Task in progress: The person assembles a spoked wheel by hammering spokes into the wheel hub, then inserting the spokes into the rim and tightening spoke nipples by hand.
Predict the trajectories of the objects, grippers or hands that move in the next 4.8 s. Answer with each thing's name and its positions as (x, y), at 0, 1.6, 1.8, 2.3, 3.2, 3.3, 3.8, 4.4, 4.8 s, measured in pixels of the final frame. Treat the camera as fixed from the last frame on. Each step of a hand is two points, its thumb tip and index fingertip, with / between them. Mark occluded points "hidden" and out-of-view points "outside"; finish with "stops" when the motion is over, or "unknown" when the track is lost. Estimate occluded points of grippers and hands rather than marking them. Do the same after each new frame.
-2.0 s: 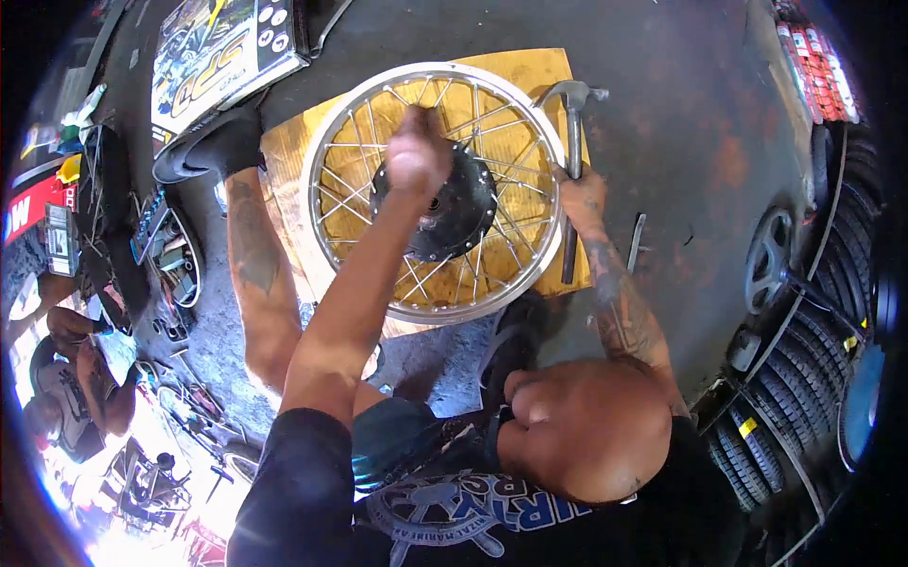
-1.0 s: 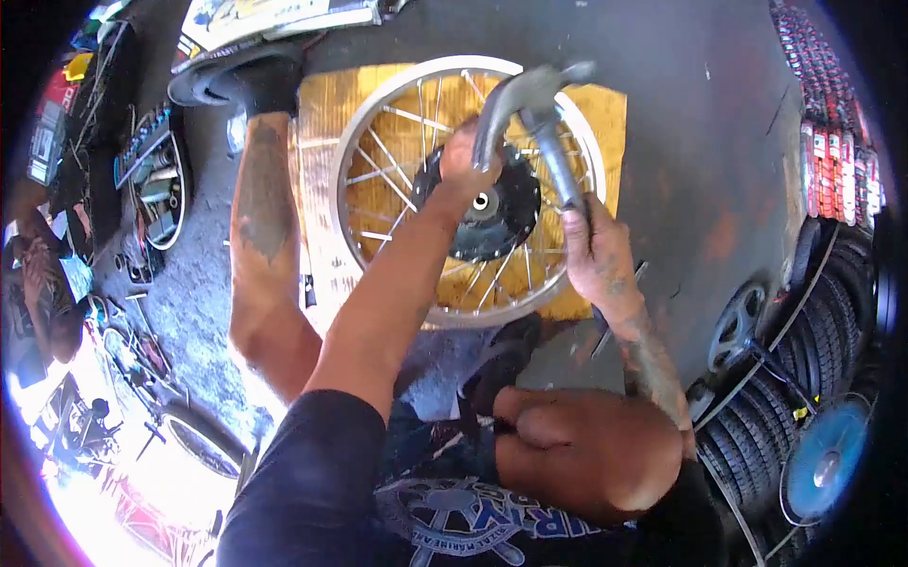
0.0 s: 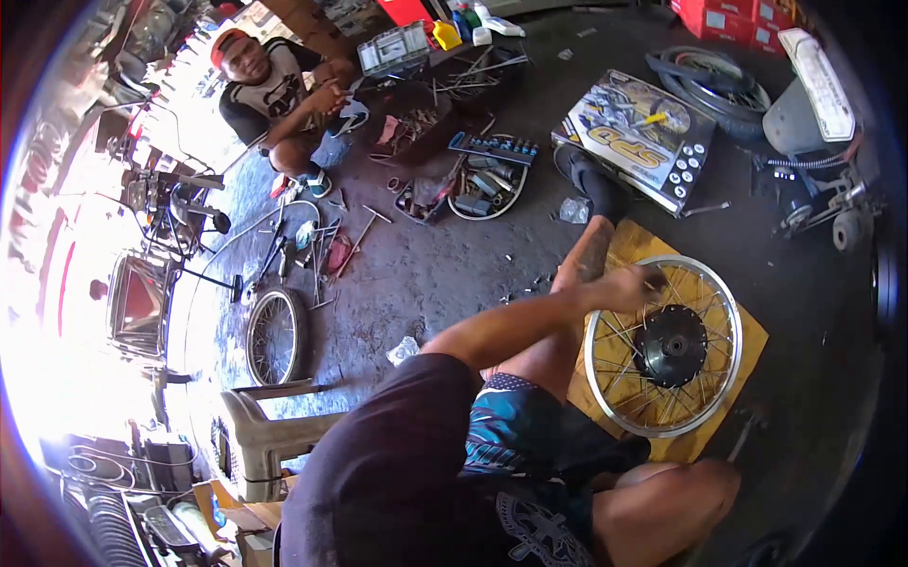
claw hammer: (739, 444) hidden hidden hidden (677, 488) (679, 486) (697, 462) stops
metal wheel spoke: hidden hidden (533, 312) (560, 319) (628, 339) (630, 341) (629, 310) (629, 301) (630, 294)
left hand: (656, 299)/(658, 280) (533, 324)/(528, 317) (521, 319)/(521, 315) (577, 323)/(582, 313) (631, 328)/(631, 326) (629, 333)/(630, 331) (629, 323)/(629, 321) (639, 304)/(642, 296) (633, 296)/(633, 294)
right hand: (724, 460)/(727, 464) outside outside (641, 528)/(647, 530) (652, 495)/(653, 503) (660, 493)/(661, 501) (651, 504)/(655, 508) outside outside

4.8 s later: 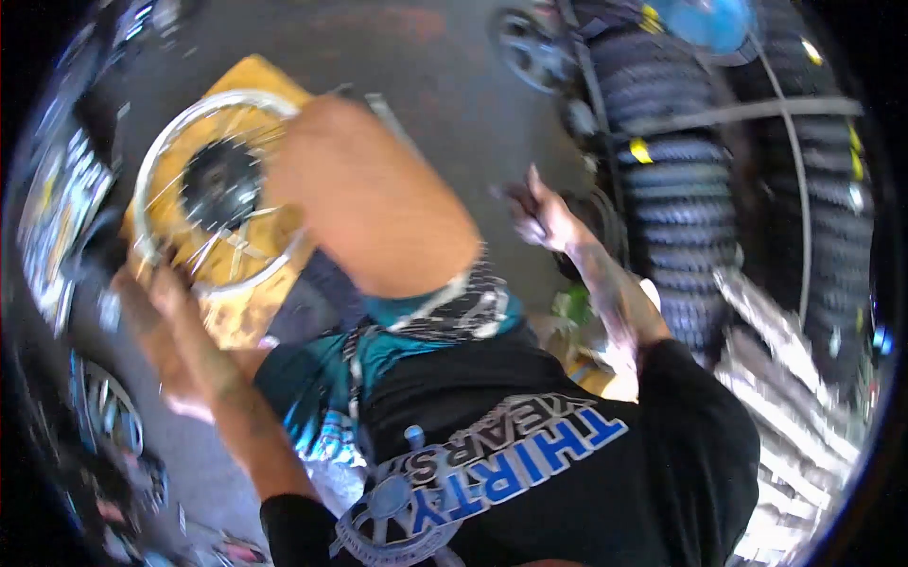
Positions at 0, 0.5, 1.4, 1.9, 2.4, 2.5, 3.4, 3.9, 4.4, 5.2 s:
claw hammer: (367, 127) (367, 127) (379, 134) (407, 106) (379, 96) (367, 89) (197, 142) (206, 154) (210, 123) outside
metal wheel spoke: (158, 256) (150, 257) (130, 231) (142, 210) (169, 188) (177, 199) hidden hidden (180, 181) hidden
left hand: (164, 248)/(167, 245) (159, 248)/(166, 248) (134, 227)/(142, 224) (131, 216)/(132, 211) (161, 182)/(161, 182) (163, 183)/(161, 182) (183, 184)/(177, 179) (182, 181)/(174, 172) (180, 181)/(173, 176) (206, 351)/(206, 349)
right hand: (540, 175)/(494, 199) (469, 210)/(472, 201) (383, 147)/(395, 141) (407, 122)/(414, 120) (378, 104)/(390, 106) (369, 100)/(380, 103) (214, 153)/(193, 139) (231, 146)/(207, 137) (235, 129)/(211, 112) outside

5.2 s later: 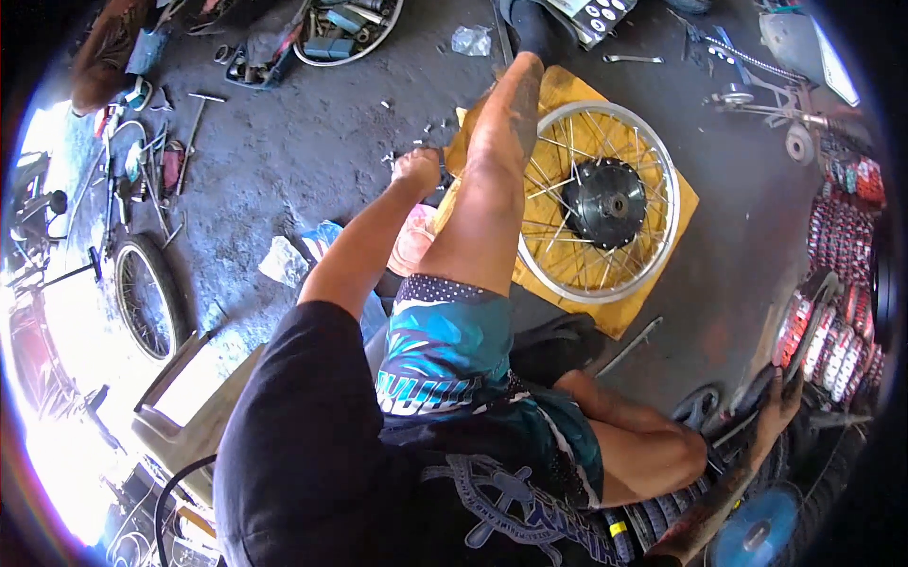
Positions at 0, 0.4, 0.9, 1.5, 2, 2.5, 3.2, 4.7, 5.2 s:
claw hammer: (792, 361) (751, 376) (718, 333) (683, 302) (672, 299) (664, 257) (642, 261) (662, 250) (624, 199)
metal wheel spoke: hidden hidden (387, 166) (570, 156) (577, 155) (588, 171) (588, 163) (578, 163) (585, 159)
left hand: (430, 167)/(428, 164) (438, 171)/(432, 159) (401, 138)/(393, 134) (570, 127)/(566, 125) (583, 149)/(577, 144) (596, 177)/(595, 158) (594, 162)/(588, 160) (592, 163)/(588, 141) (591, 155)/(584, 153)
right hand: (780, 372)/(791, 361) (735, 379)/(753, 356) (698, 353)/(709, 332) (669, 335)/(674, 330) (660, 324)/(659, 324) (654, 295)/(658, 291) (636, 292)/(638, 299) (647, 272)/(656, 278) (605, 209)/(620, 210)

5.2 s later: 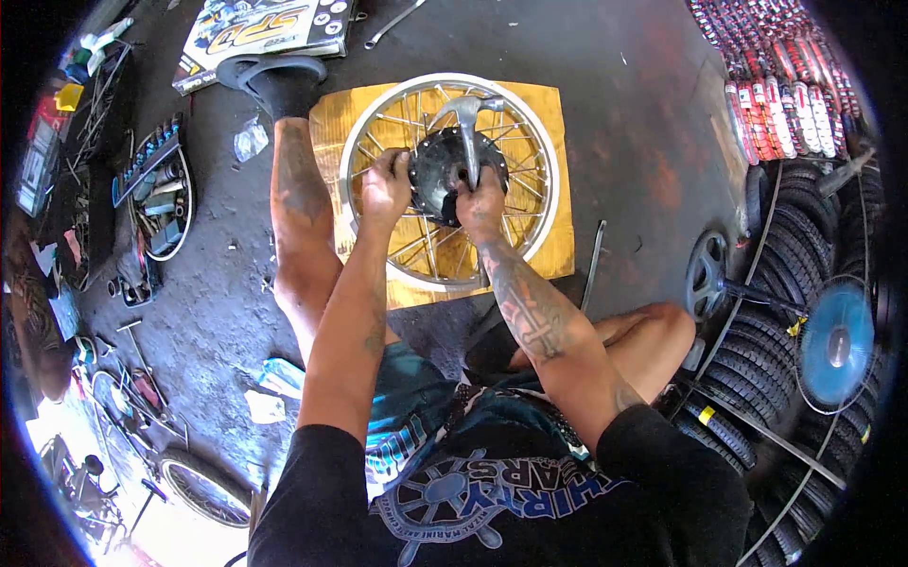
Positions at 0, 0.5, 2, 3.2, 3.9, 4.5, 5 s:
claw hammer: (471, 159) (479, 172) (453, 187) (616, 301) (541, 269) (526, 251) (485, 213)
metal wheel spoke: (403, 159) (415, 128) hidden hidden hidden hidden hidden
metal wheel spoke: hidden hidden hidden hidden (413, 208) (411, 208) (420, 185)
left hand: (403, 153)/(401, 153) (415, 146)/(411, 146) (432, 167)/(429, 152) (274, 276)/(273, 280) (380, 192)/(375, 188) (393, 187)/(388, 187) (430, 190)/(425, 181)
right hand: (460, 182)/(475, 171) (461, 185)/(476, 175) (458, 210)/(473, 210) (616, 311)/(608, 310) (538, 286)/(539, 287) (525, 275)/(537, 269) (483, 236)/(494, 238)

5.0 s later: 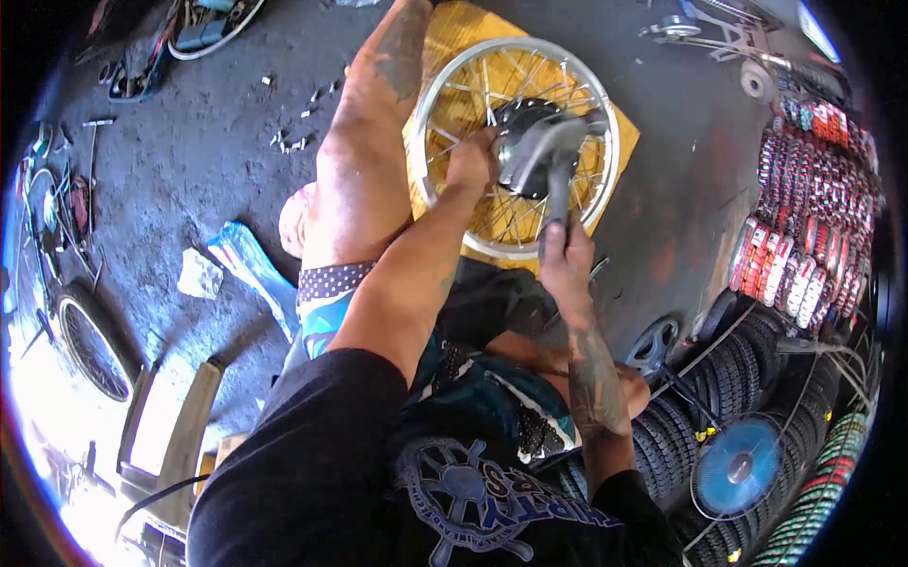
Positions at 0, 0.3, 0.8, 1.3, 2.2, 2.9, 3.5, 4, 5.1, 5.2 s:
claw hammer: (558, 196) (563, 199) (536, 191) (566, 222) (523, 209) (569, 224) (637, 265) (634, 289) (545, 258) (539, 246)
metal wheel spoke: hidden hidden hidden hidden hidden hidden hidden (448, 130) (493, 178) (495, 169)
left hand: (501, 143)/(498, 133) (493, 151)/(496, 143) (497, 144)/(499, 130) (497, 147)/(491, 136) (494, 164)/(496, 143) (483, 144)/(481, 118) (333, 159)/(327, 155) (424, 115)/(398, 105) (495, 182)/(497, 168) (497, 185)/(501, 170)
right hand: (548, 214)/(548, 221) (551, 211)/(551, 215) (535, 210)/(547, 219) (563, 228)/(551, 239) (523, 236)/(538, 235) (566, 247)/(569, 245) (628, 284)/(627, 283) (622, 309)/(633, 305) (546, 284)/(556, 277) (542, 277)/(553, 271)

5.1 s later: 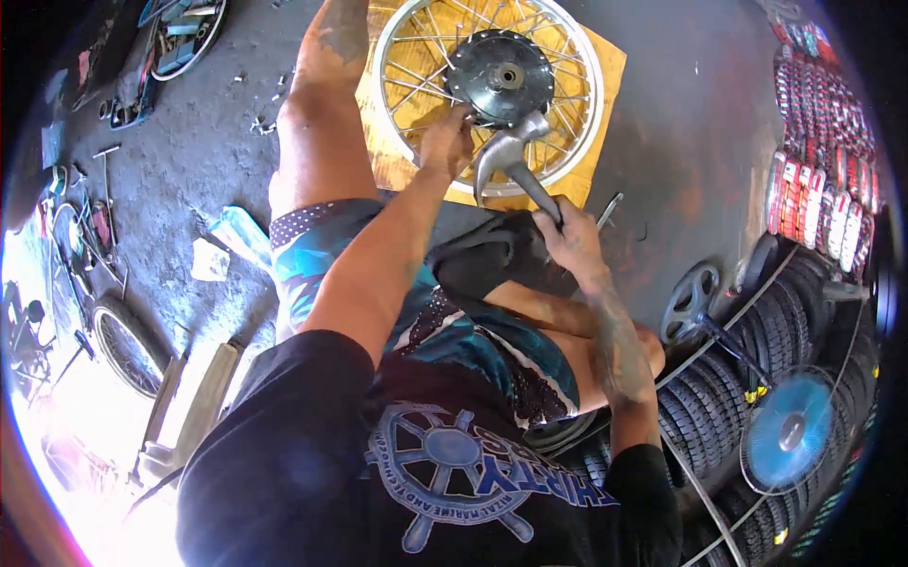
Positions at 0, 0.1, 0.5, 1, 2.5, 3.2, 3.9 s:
claw hammer: (532, 189) (524, 178) (522, 160) (546, 212) (575, 168) (518, 167) (519, 164)
metal wheel spoke: (467, 119) (467, 110) (467, 116) (482, 126) (497, 132) (471, 115) hidden
left hand: (469, 123)/(469, 109) (472, 125)/(474, 110) (473, 133)/(477, 117) (475, 127)/(477, 114) (500, 154)/(505, 131) (472, 130)/(479, 116) (476, 135)/(481, 116)
right hand: (536, 217)/(549, 209) (532, 210)/(545, 203) (526, 183)/(541, 170) (525, 205)/(538, 184) (563, 179)/(575, 191) (518, 186)/(531, 179) (520, 188)/(540, 183)

